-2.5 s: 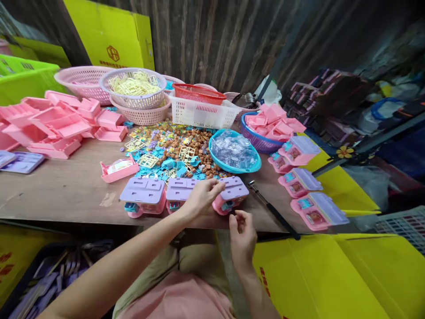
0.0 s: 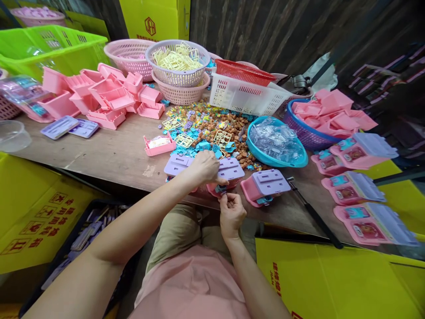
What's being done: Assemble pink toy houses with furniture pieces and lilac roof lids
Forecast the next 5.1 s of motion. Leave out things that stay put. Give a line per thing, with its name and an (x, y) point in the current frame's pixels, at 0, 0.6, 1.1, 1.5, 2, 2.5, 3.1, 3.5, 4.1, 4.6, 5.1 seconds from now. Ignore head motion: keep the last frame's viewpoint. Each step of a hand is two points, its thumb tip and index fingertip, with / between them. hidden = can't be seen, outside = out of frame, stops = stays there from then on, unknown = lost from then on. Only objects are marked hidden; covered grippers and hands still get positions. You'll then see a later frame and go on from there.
pink toy house with lilac roof: (178, 168) (178, 168) (178, 168) (178, 168) (178, 168) (178, 168) (185, 172) (185, 172) (186, 174) hidden hidden
pink toy house with lilac roof: (266, 187) (266, 187) (266, 187) (266, 187) (266, 187) (266, 187) (266, 187) (266, 187) (266, 187) (258, 191) (387, 175)
small lilac piece: hidden hidden (199, 195) (191, 198) (180, 203) (183, 202) (183, 193) hidden hidden hidden hidden
left hand: (230, 182)/(210, 167) (229, 183)/(210, 167) (198, 165)/(216, 185) (184, 183)/(197, 195) (185, 194)/(194, 201) (181, 191)/(187, 189) (186, 181)/(181, 159) (186, 180)/(181, 159) (181, 179)/(180, 161) unknown
right hand: (225, 195)/(224, 198) (222, 194)/(222, 198) (209, 202)/(208, 199) (189, 206)/(183, 206) (185, 205)/(176, 204) (187, 203)/(187, 211) (186, 193)/(185, 201) (185, 194)/(182, 202) (186, 193)/(182, 198) (268, 200)/(249, 170) (393, 164)/(416, 139)

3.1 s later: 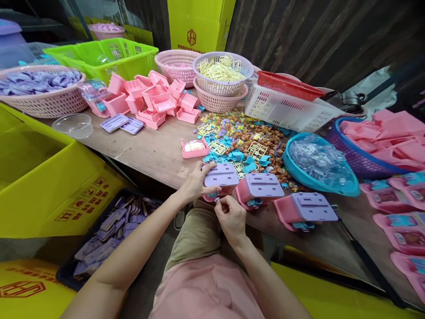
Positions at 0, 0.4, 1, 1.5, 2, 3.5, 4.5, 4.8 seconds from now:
pink toy house with lilac roof: (220, 180) (221, 180) (220, 182) hidden hidden (384, 189) (375, 194) (375, 194)
pink toy house with lilac roof: (260, 190) (260, 190) (260, 190) (260, 190) (260, 190) (260, 190) (322, 212) outside
pink toy house with lilac roof: (305, 211) (305, 211) (305, 211) (299, 215) outside outside (403, 179) (403, 179)
right hand: (220, 201)/(218, 209) (218, 202)/(215, 209) (220, 201)/(216, 205) (308, 226)/(288, 190) outside outside (337, 237)/(332, 194) outside

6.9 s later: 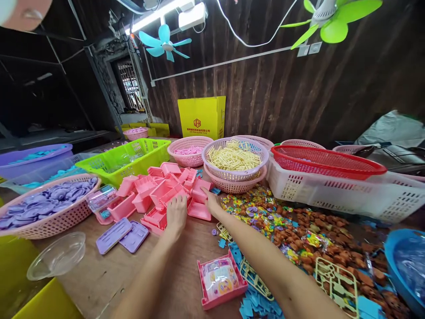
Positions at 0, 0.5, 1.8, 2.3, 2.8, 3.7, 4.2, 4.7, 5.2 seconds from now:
pink toy house half: (174, 197) (221, 252) hidden hidden hidden hidden (247, 309) stops
pink toy house half: (201, 191) (239, 221) (259, 248) stops
pink toy house piece: hidden hidden hidden outside outside outside (384, 258) stops
left hand: (180, 203)/(184, 203) (231, 280)/(231, 281) outside outside outside outside outside unknown
right hand: (199, 199)/(201, 194) (252, 227)/(239, 219) unknown

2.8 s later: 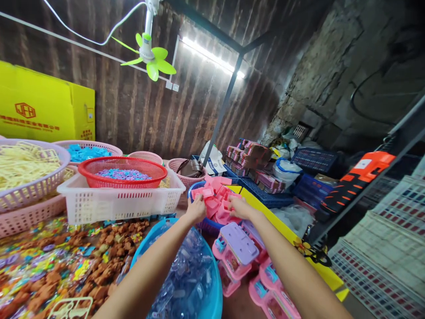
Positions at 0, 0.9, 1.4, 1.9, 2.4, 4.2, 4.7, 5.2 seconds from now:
pink toy house piece: (205, 195) (151, 239) (122, 257) stops
pink toy house half with base: (224, 207) (175, 267) (179, 261) stops
left hand: (205, 206)/(207, 204) (144, 291)/(161, 263) outside outside unknown
right hand: (226, 212)/(226, 206) (181, 274)/(177, 266) (192, 200)/(195, 196) (187, 211)/(188, 216) unknown

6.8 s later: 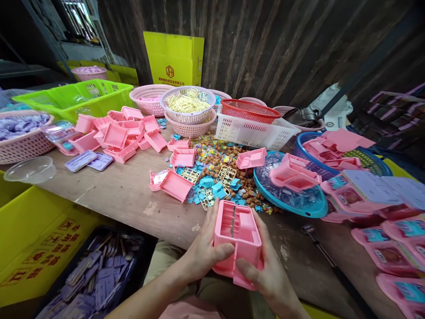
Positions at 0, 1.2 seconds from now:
right hand: (236, 257)/(250, 210) (240, 266)/(249, 212)

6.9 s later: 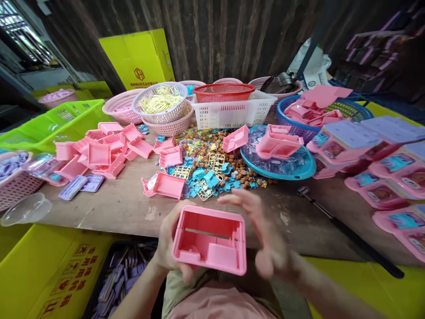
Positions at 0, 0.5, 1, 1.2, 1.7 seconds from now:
black-handled hammer: (350, 232) (350, 232) (350, 232) (350, 232) (321, 219)
pink toy house half with base: hidden (231, 263) (220, 256) (212, 238) (191, 219)
pink toy house half: hidden (231, 227) (222, 225) (215, 211) (193, 205)

